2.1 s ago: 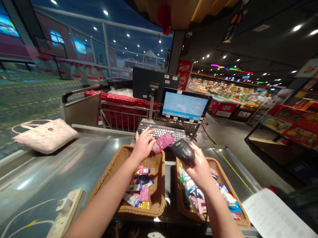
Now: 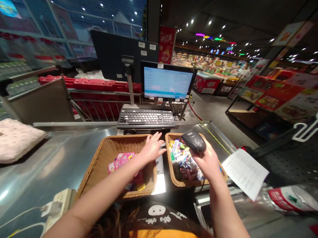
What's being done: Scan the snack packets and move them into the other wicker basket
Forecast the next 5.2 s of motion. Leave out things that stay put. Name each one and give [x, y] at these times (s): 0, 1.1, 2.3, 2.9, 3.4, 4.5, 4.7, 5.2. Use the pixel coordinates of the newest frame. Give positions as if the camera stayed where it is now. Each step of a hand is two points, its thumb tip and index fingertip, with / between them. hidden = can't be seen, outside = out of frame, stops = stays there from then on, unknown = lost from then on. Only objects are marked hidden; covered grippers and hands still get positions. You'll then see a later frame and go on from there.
black handheld barcode scanner: [194, 141] [219, 139] [175, 135] [154, 141] [148, 143] [141, 150] [144, 149] [184, 141]
yellow snack stick packet: hidden [187, 145] [149, 126] [132, 129] [125, 137] [131, 157] stops
left hand: [165, 150]/[164, 144] [178, 144]/[179, 147] [136, 133]/[138, 136] [116, 138]/[119, 141] [109, 145]/[113, 147] [119, 155]/[123, 156] [121, 154]/[124, 153] [163, 151]/[163, 145]
right hand: [191, 150]/[193, 140] [214, 146]/[216, 138] [176, 146]/[175, 134] [157, 151]/[152, 142] [150, 155]/[147, 146] [144, 159]/[141, 152] [147, 159]/[144, 152] [181, 150]/[181, 142]

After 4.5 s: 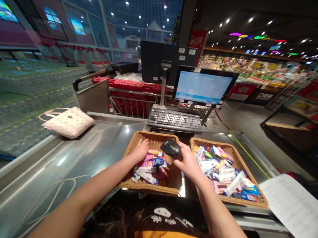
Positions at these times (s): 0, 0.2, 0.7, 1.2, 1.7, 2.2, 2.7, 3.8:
black handheld barcode scanner: [171, 148] [174, 148] [219, 148] [242, 148] [245, 147] [250, 148] [242, 143] [192, 145]
white and blue snack stick packet: hidden hidden hidden hidden hidden [226, 153] [213, 125] [175, 125]
left hand: [147, 149]/[149, 150] [148, 148]/[151, 148] [190, 154]/[190, 148] [209, 169]/[208, 161] [210, 167]/[208, 163] [218, 158]/[217, 153] [199, 131]/[200, 129] [166, 131]/[169, 128]
right hand: [174, 158]/[171, 150] [177, 158]/[175, 150] [215, 157]/[215, 148] [239, 155]/[239, 149] [243, 156]/[241, 150] [246, 156]/[247, 148] [238, 152]/[243, 139] [194, 155]/[191, 145]

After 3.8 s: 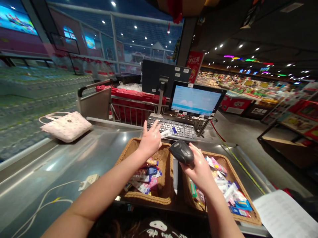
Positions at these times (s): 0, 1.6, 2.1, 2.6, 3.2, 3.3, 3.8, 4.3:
black handheld barcode scanner: [182, 152] [210, 162] [234, 163] [240, 163] [240, 158] [236, 153] [207, 137] [175, 143]
white and blue snack stick packet: [168, 133] [148, 163] stops
white and blue snack stick packet: hidden hidden hidden hidden [214, 156] [206, 148] [176, 132] [153, 128]
left hand: [160, 139]/[163, 136] [192, 172]/[196, 164] [223, 193]/[229, 183] unknown
right hand: [184, 162]/[181, 152] [210, 172]/[210, 160] [234, 172]/[234, 162] [240, 172]/[241, 160] [237, 164]/[239, 156] [233, 161]/[235, 152] [205, 147]/[207, 134] [177, 153]/[175, 140]

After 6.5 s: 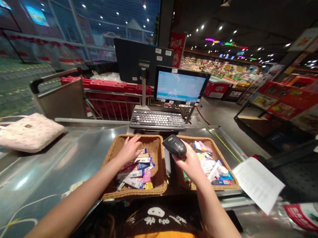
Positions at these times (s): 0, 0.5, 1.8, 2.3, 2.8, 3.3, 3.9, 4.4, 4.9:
black handheld barcode scanner: [175, 145] [225, 145] [240, 145] [228, 137] [188, 137] [172, 142] [163, 145] [162, 145] [181, 142]
white and blue snack stick packet: hidden hidden [208, 155] [190, 129] [165, 122] [149, 125] [140, 143] [136, 153] hidden
left hand: [141, 150]/[142, 145] [195, 159]/[195, 156] [205, 157]/[205, 159] [187, 133]/[185, 137] [160, 128]/[160, 133] [142, 131]/[144, 135] [131, 146]/[133, 149] [130, 166]/[132, 168] [148, 158]/[148, 153]
right hand: [175, 155]/[175, 143] [221, 153]/[222, 146] [237, 153]/[237, 145] [226, 146]/[227, 135] [191, 146]/[187, 136] [177, 152]/[171, 143] [167, 156]/[163, 148] [165, 155]/[161, 148] [182, 151]/[180, 141]

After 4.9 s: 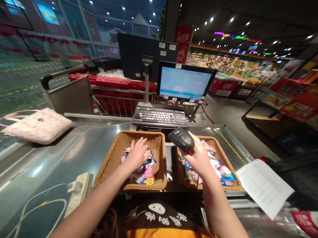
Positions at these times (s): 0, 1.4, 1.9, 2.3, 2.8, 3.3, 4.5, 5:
black handheld barcode scanner: [182, 139] [244, 141] [240, 140] [224, 135] [193, 137] [173, 143] [174, 144] [202, 139]
white and blue snack stick packet: hidden [217, 163] [211, 140] [200, 125] [172, 119] [150, 124] [147, 170] hidden
left hand: [149, 154]/[149, 150] [212, 158]/[213, 160] [203, 141]/[200, 144] [189, 128]/[186, 133] [161, 124]/[160, 129] [142, 130]/[141, 135] [149, 161]/[150, 166] [178, 154]/[180, 153]
right hand: [182, 149]/[181, 139] [239, 149]/[243, 139] [235, 148]/[239, 138] [221, 145]/[225, 134] [195, 148]/[192, 136] [178, 154]/[172, 143] [176, 154]/[173, 144] [202, 149]/[201, 139]

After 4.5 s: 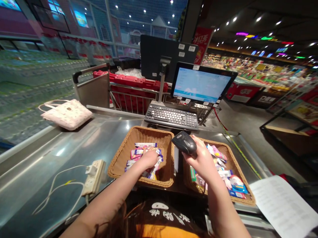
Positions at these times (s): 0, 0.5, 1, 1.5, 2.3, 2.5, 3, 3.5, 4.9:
black handheld barcode scanner: [185, 143] [215, 142] [225, 146] [229, 146] [223, 143] [221, 138] [196, 138] [175, 142] [197, 145]
green snack stick packet: [193, 173] [193, 173] [193, 173] [193, 173] [187, 137] [185, 127] [172, 122] [152, 124] [161, 169]
left hand: [158, 158]/[157, 162] [187, 155]/[189, 154] [191, 154]/[193, 156] [198, 162]/[197, 161] [180, 129]/[178, 134] [176, 119]/[174, 125] [162, 116]/[161, 121] [141, 119]/[142, 124] [170, 152]/[170, 154]
right hand: [186, 153]/[184, 144] [214, 153]/[214, 143] [225, 156]/[225, 147] [229, 157]/[230, 147] [221, 154]/[223, 142] [218, 148]/[222, 135] [199, 149]/[196, 137] [180, 152]/[174, 143] [197, 155]/[197, 143]

